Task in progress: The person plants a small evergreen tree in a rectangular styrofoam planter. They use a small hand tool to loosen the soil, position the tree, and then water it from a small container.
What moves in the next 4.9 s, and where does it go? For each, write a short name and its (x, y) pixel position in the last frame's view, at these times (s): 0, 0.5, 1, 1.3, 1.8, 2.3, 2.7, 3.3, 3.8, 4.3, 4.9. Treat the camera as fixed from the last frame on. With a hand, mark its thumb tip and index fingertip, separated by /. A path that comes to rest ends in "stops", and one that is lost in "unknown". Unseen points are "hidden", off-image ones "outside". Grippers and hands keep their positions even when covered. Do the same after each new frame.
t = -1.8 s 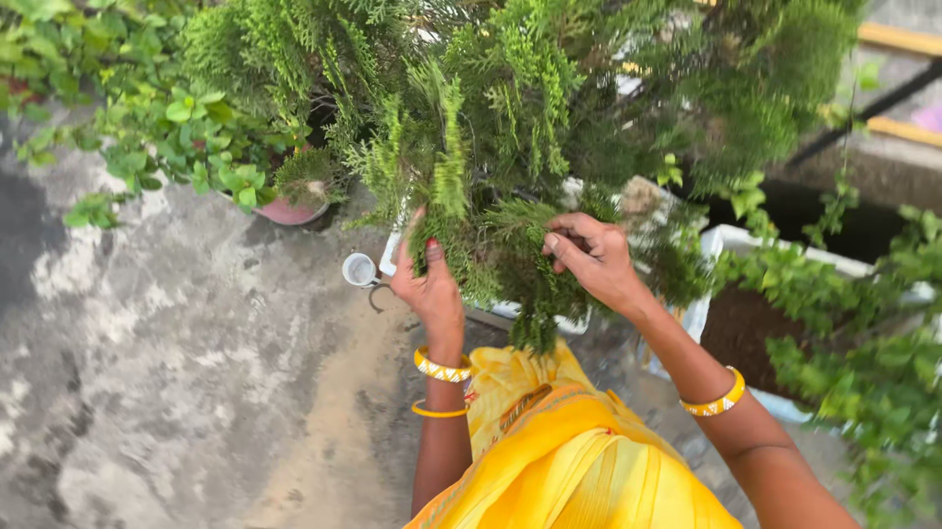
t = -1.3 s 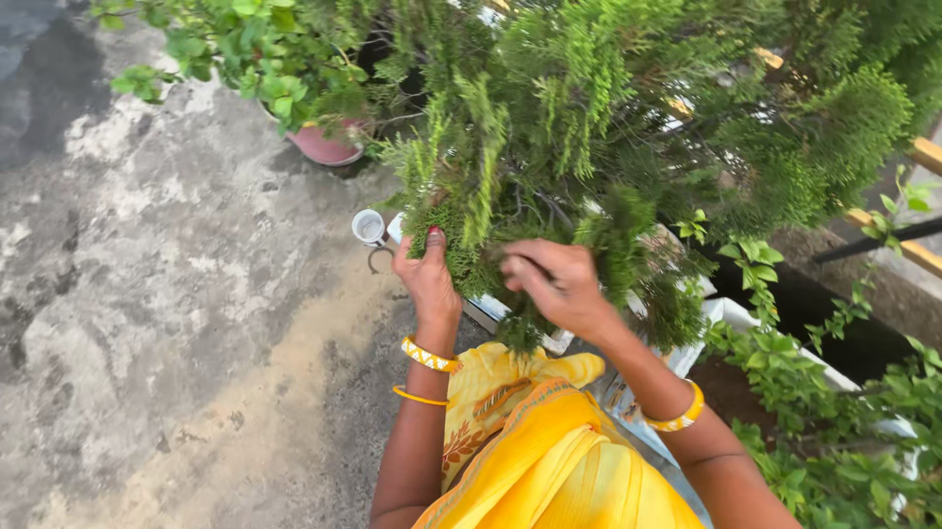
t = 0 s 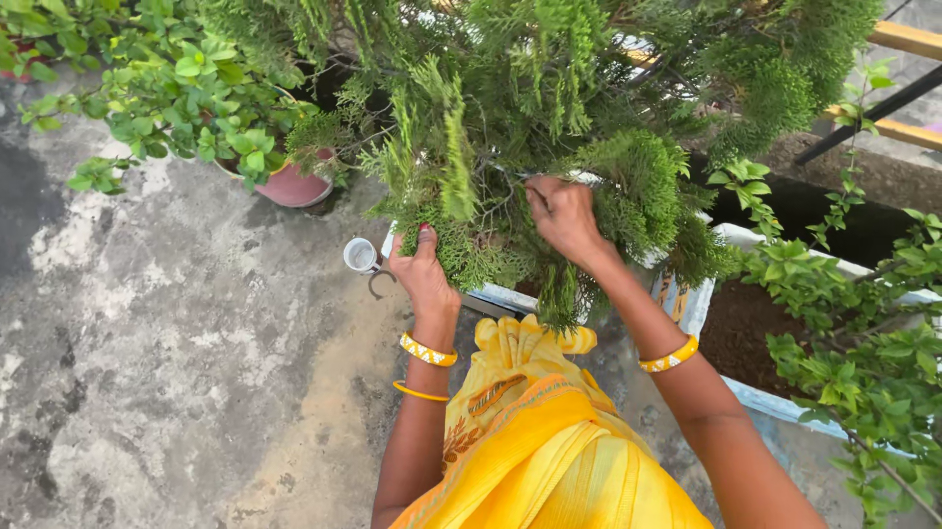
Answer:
small evergreen tree: (545, 125) (540, 128) (535, 112) (528, 107) (525, 106) (533, 102) (543, 101) (526, 103) (533, 118) (540, 119) (517, 128)
left hand: (430, 228)/(420, 220) (414, 230)/(395, 223) (438, 225)/(430, 207) (501, 248)/(468, 212) (407, 219)/(355, 193) (423, 181)/(416, 177) (424, 179)/(415, 206) (423, 191)/(421, 190) (423, 188)/(425, 186) (431, 192)/(414, 184) (489, 269)/(436, 237)
right hand: (533, 194)/(531, 189) (525, 219)/(522, 218) (463, 199)/(449, 188) (466, 180)/(474, 178) (465, 217)/(467, 206) (478, 235)/(469, 220) (434, 255)/(431, 244) (457, 208)/(440, 186) (454, 199)/(454, 191) (519, 213)/(516, 212) (678, 231)/(673, 231)

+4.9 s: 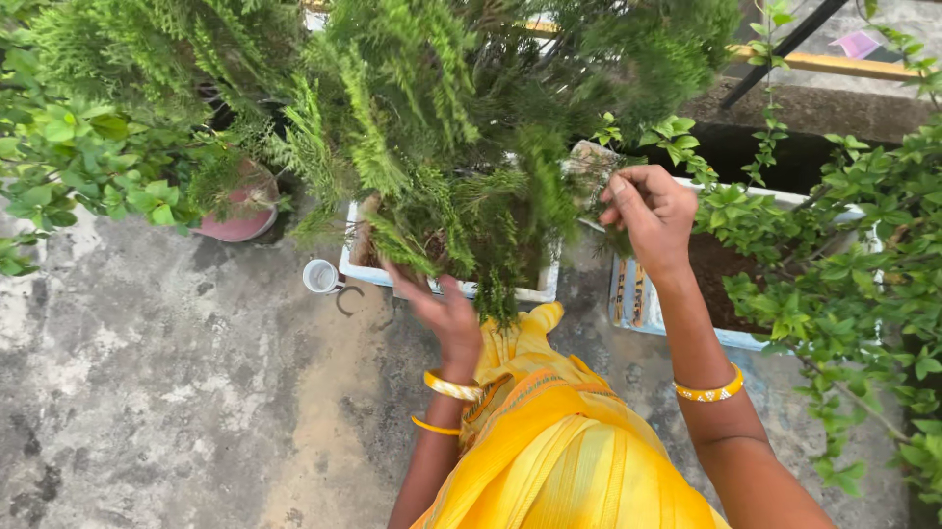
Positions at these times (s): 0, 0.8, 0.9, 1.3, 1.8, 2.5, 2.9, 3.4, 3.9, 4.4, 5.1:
small evergreen tree: (434, 118) (583, 69) (571, 84) (626, 65) (522, 63) (478, 47) (469, 55) (483, 64) (478, 66) (469, 64) (464, 59)
left hand: (445, 271)/(381, 252) (582, 177)/(536, 139) (581, 177)/(543, 146) (635, 196)/(610, 167) (531, 179)/(533, 170) (508, 164)/(514, 157) (497, 166)/(500, 160) (468, 115)/(473, 109) stops
right hand: (621, 184)/(617, 185) (608, 152)/(597, 137) (632, 153)/(628, 143) (631, 221)/(622, 206) (596, 178)/(593, 151) (535, 141)/(531, 121) (533, 150)/(524, 149) (562, 227)/(564, 225) (553, 222)/(555, 218) (518, 209)/(506, 201) (522, 201)/(530, 201)

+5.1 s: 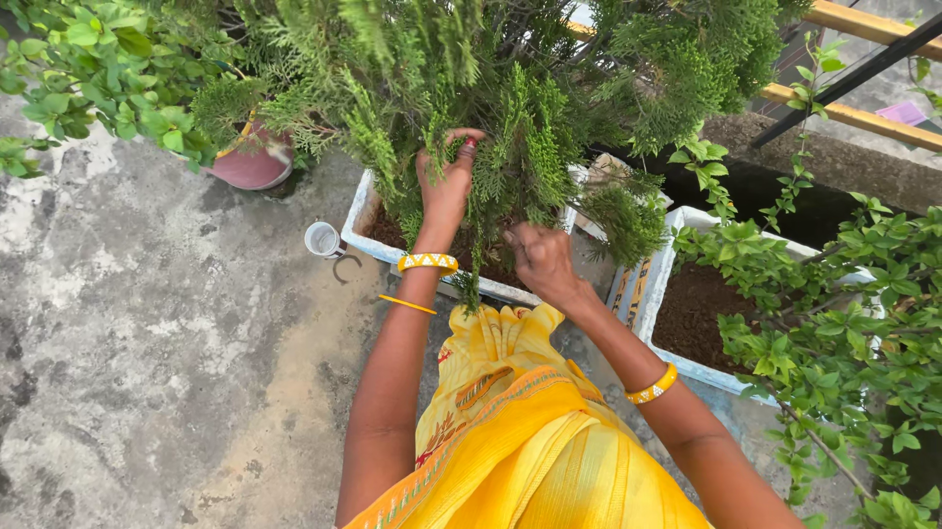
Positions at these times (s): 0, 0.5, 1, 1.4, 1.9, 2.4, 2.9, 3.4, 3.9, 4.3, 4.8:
small evergreen tree: (478, 88) (482, 85) (481, 89) (491, 93) (491, 93) (499, 71) (514, 83) (496, 101) (469, 112) (476, 109) (468, 118)
left hand: (472, 145)/(482, 133) (477, 147)/(488, 134) (476, 153)/(484, 142) (479, 143)/(486, 137) (486, 162)/(490, 158) (576, 250)/(530, 193) (611, 250)/(622, 200) (593, 220)/(593, 214) (595, 196)/(577, 177) (590, 202)/(583, 189) (582, 203)/(579, 194)
right hand: (511, 238)/(519, 240) (505, 239)/(502, 243) (513, 241)/(516, 244) (518, 278)/(517, 281) (530, 274)/(536, 274) (615, 265)/(613, 256) (672, 221)/(674, 195) (656, 249)/(651, 239) (632, 251)/(636, 244) (612, 224)/(621, 225) (612, 224)/(612, 227)

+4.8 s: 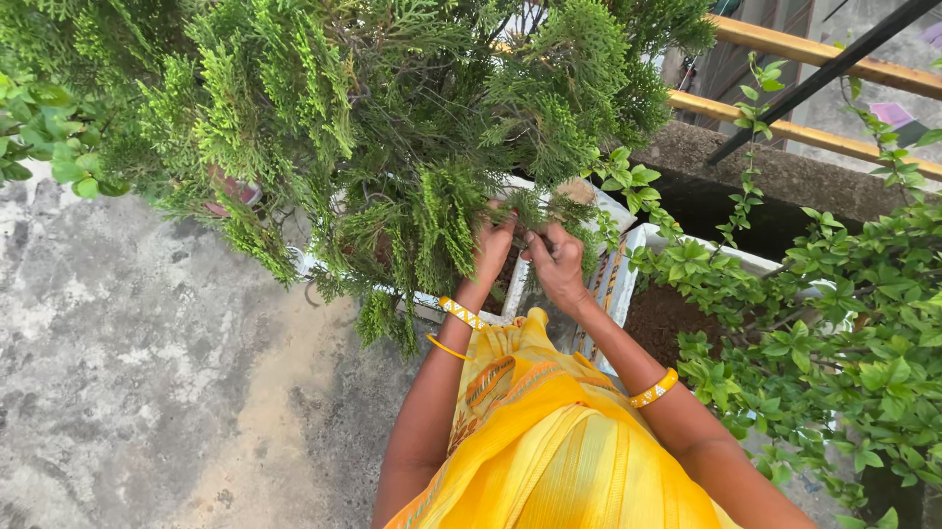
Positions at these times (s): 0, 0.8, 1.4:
left hand: (510, 216)/(509, 207) (489, 243)/(484, 234) (471, 244)/(469, 236)

